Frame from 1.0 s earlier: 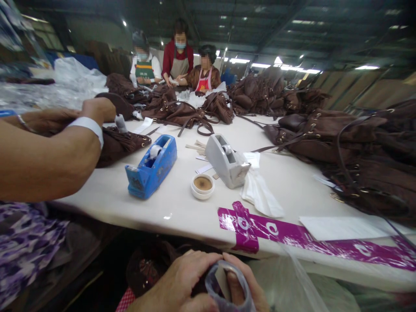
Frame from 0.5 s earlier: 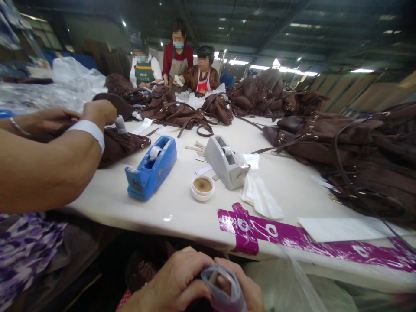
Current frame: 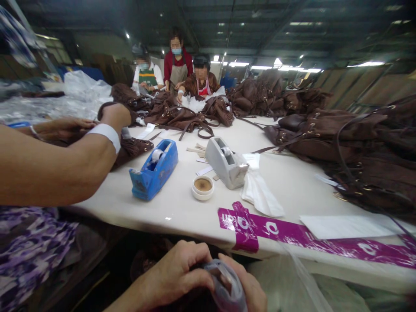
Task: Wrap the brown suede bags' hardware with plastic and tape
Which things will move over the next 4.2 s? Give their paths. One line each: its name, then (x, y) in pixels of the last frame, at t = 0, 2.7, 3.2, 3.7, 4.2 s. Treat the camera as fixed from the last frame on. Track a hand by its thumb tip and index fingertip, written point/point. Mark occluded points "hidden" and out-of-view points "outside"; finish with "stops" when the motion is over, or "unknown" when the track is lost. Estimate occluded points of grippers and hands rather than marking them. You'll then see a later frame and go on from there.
brown suede bag: (151, 267) (171, 282) (173, 271) stops
translucent plastic wrap with white strip: (226, 286) (165, 281) (167, 280) (164, 287) (167, 292)
left hand: (215, 285)/(208, 280) outside/(156, 286) (145, 307)/(154, 296) (149, 303)/(153, 292) (152, 301)/(157, 295)

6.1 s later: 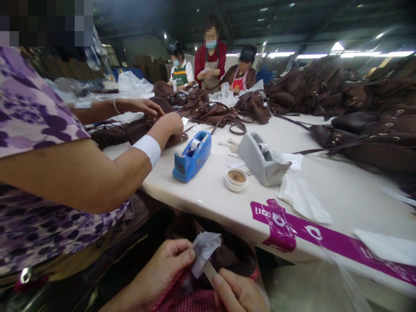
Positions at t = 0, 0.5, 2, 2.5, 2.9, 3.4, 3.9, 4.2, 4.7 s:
brown suede bag: (214, 251) (219, 253) (205, 256) (208, 248) (196, 252) (193, 253) (204, 253) (209, 250) (211, 255)
translucent plastic wrap with white strip: (205, 251) (203, 249) (206, 243) (208, 245) (198, 259) (201, 260) (210, 256) (216, 251) (219, 249)
flat tan strip: hidden (206, 271) (188, 227) (186, 228) (187, 233) hidden hidden hidden hidden
left hand: (202, 252)/(197, 266) (198, 245)/(197, 260) (197, 244)/(195, 255) (195, 246)/(193, 255) (193, 258)/(188, 269) (199, 258)/(200, 274) (206, 255)/(211, 272) (211, 252)/(213, 265) (213, 253)/(211, 253)

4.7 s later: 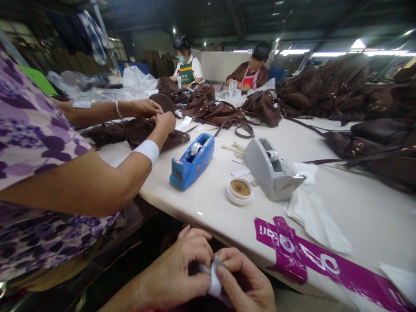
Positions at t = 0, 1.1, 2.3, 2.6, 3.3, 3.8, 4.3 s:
brown suede bag: (205, 286) (206, 288) (202, 288) (202, 291) (200, 299) (206, 303) (206, 305)
translucent plastic wrap with white strip: (214, 278) (208, 265) (204, 263) (207, 268) (207, 286) (210, 283) (210, 283)
left hand: (207, 282)/(204, 284) (206, 267)/(209, 269) (206, 261)/(201, 261) (213, 263)/(208, 264) (209, 278)/(213, 277) (211, 271)/(211, 273) (211, 276)/(213, 280)
right hand: (220, 268)/(223, 282) (218, 253)/(222, 265) (211, 250)/(212, 262) (220, 254)/(212, 262) (219, 299)/(218, 311) (215, 295)/(213, 267) (218, 265)/(217, 276)

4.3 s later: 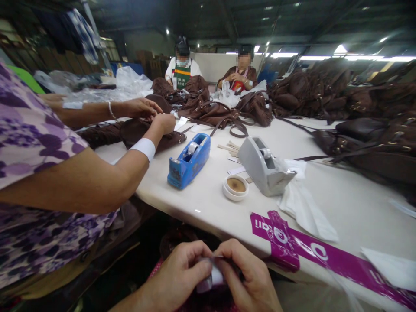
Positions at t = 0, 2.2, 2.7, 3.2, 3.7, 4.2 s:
brown suede bag: (208, 296) hidden hidden (221, 275) (211, 280) (200, 265)
translucent plastic wrap with white strip: (211, 276) hidden hidden (216, 250) (220, 249) (222, 246)
piece of clear tape: hidden hidden (282, 161) (295, 183) (230, 271) (221, 253)
left hand: (212, 269)/(214, 273) (177, 121)/(172, 133) unknown
right hand: (219, 259)/(217, 269) (290, 155)/(290, 162) (282, 157)/(284, 162) (288, 182)/(291, 190) (233, 271)/(238, 289) (225, 257)/(229, 277)

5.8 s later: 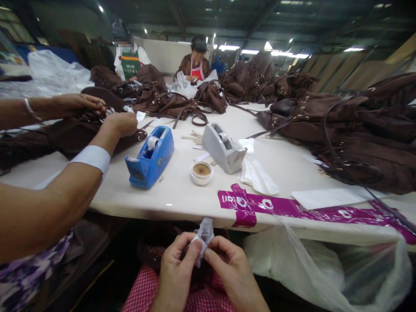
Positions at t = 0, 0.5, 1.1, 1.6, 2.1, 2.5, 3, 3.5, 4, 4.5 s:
brown suede bag: (179, 258) (173, 252) (176, 258) (178, 259) (178, 258) (178, 259) (177, 258) (176, 258) (177, 259) (177, 251)
translucent plastic wrap with white strip: (203, 239) (213, 248) (221, 255) (223, 263) (228, 269) (229, 264) (232, 266) (228, 269) (229, 268) (215, 254)
piece of clear tape: (201, 247) (209, 256) (218, 266) (223, 271) (235, 277) (234, 272) (240, 272) (237, 273) (229, 283) (217, 261)
left hand: (201, 240)/(203, 249) (209, 266)/(210, 269) (206, 288)/(223, 267) (206, 281)/(222, 267) (207, 277)/(212, 238) (214, 290)/(228, 270) (216, 291)/(229, 277) (214, 276)/(218, 263) (215, 274)/(223, 267) (197, 256)/(201, 255)
right hand: (202, 250)/(207, 258) (219, 260)/(219, 275) (223, 269)/(222, 278) (226, 273)/(224, 287) (238, 283)/(228, 290) (237, 275)/(231, 287) (244, 276)/(239, 290) (242, 275)/(239, 296) (234, 278)/(228, 288) (219, 267)/(215, 274)

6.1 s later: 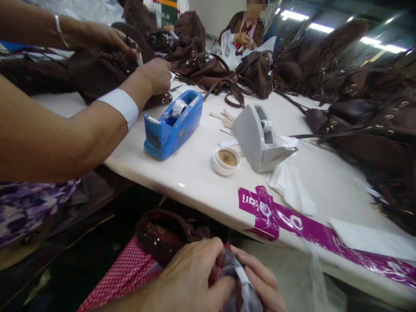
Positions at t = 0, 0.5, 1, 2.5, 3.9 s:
brown suede bag: (176, 240) (175, 240) (175, 242) (184, 246) (188, 242)
translucent plastic wrap with white strip: (239, 282) (250, 280) (255, 280) (191, 262) (214, 245)
piece of clear tape: (242, 276) (249, 268) (254, 265) (194, 267) (215, 245)
left hand: (224, 282)/(222, 281) (242, 285)/(241, 269) (252, 275)/(244, 269) (178, 211)/(175, 224) (158, 229)/(164, 220)
right hand: (247, 287)/(240, 266) (243, 283)/(237, 249) (249, 274)/(242, 251) (220, 252)/(203, 230) (222, 237)/(218, 231)

